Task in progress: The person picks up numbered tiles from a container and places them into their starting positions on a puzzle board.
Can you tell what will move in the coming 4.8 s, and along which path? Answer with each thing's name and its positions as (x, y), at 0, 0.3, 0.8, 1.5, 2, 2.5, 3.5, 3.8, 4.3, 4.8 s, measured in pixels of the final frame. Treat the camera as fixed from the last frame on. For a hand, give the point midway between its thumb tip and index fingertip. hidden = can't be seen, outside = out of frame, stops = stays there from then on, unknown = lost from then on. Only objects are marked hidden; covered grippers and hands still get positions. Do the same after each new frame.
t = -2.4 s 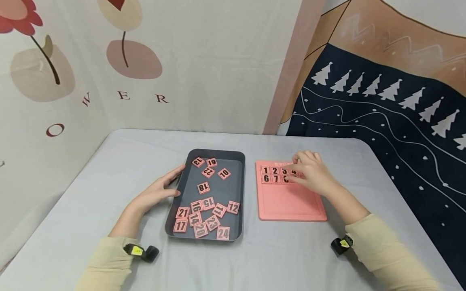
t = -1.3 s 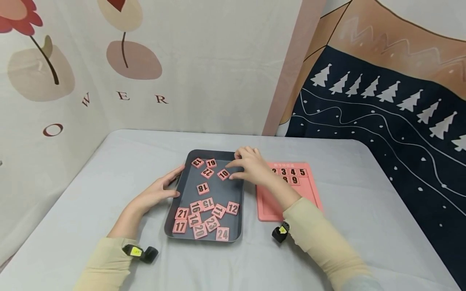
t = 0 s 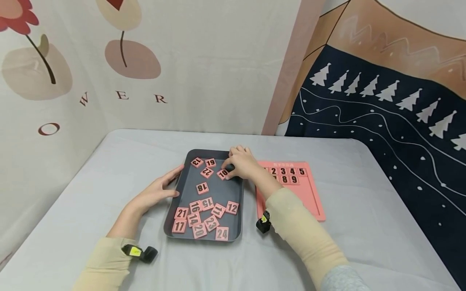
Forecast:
pink number 10 tile: (223, 174) (224, 173) (230, 171) (253, 174) (278, 178) (297, 178) (304, 180) stops
right hand: (216, 174) (218, 174) (226, 174) (249, 176) (274, 180) (293, 180) (301, 180) (300, 178) (286, 173) (249, 193)

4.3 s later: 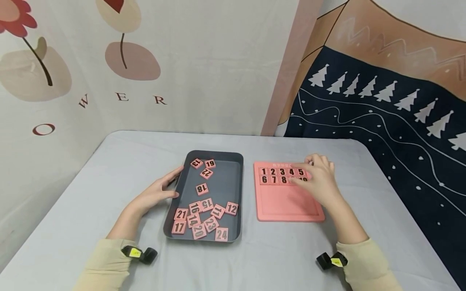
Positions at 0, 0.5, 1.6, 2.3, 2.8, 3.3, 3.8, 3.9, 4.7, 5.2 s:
pink number 11 tile: (218, 212) (218, 212) (217, 212) (217, 210) (225, 203) (246, 195) (267, 191) stops
right hand: (285, 173) (249, 192) (214, 215) (213, 216) (221, 205) (243, 196) (261, 191) stops

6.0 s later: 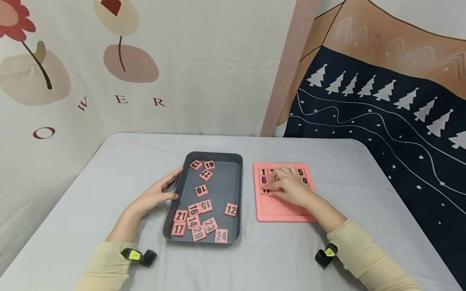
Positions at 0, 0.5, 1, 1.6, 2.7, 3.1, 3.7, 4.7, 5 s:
pink number 12 tile: (231, 210) (231, 210) (231, 210) (230, 209) (229, 206) (239, 200) (274, 189) stops
right hand: (259, 193) (254, 189) (230, 205) (222, 213) (222, 209) (233, 202) (266, 191) stops

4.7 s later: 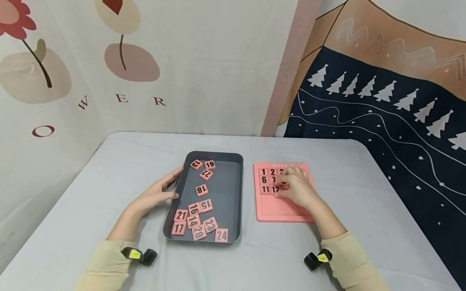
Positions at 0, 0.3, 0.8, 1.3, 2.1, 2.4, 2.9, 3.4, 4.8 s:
pink number 13 tile: (196, 164) (196, 164) (196, 164) (196, 164) (196, 164) (196, 164) (196, 164) (197, 163) (216, 171)
right hand: (267, 191) (267, 190) (248, 178) (212, 165) (193, 159) (193, 162) (191, 163) (193, 165) (214, 172)

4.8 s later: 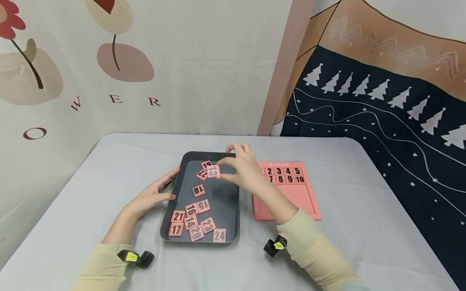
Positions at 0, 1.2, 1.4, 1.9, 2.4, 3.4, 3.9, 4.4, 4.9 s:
pink number 13 tile: (213, 171) (274, 189) (281, 190) (287, 191) (285, 191) stops
right hand: (210, 172) (271, 187) (278, 188) (282, 188) (280, 188) (278, 191) (271, 187) (247, 189) (220, 202)

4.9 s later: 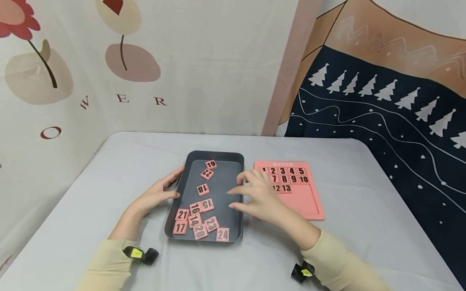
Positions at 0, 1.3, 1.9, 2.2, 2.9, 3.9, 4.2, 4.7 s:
pink number 14 tile: (194, 220) (194, 220) (193, 218) (193, 217) (224, 211) (280, 191) (292, 187) (298, 188)
right hand: (223, 201) (188, 227) (189, 223) (188, 222) (220, 214) (275, 192) (287, 188) (294, 188)

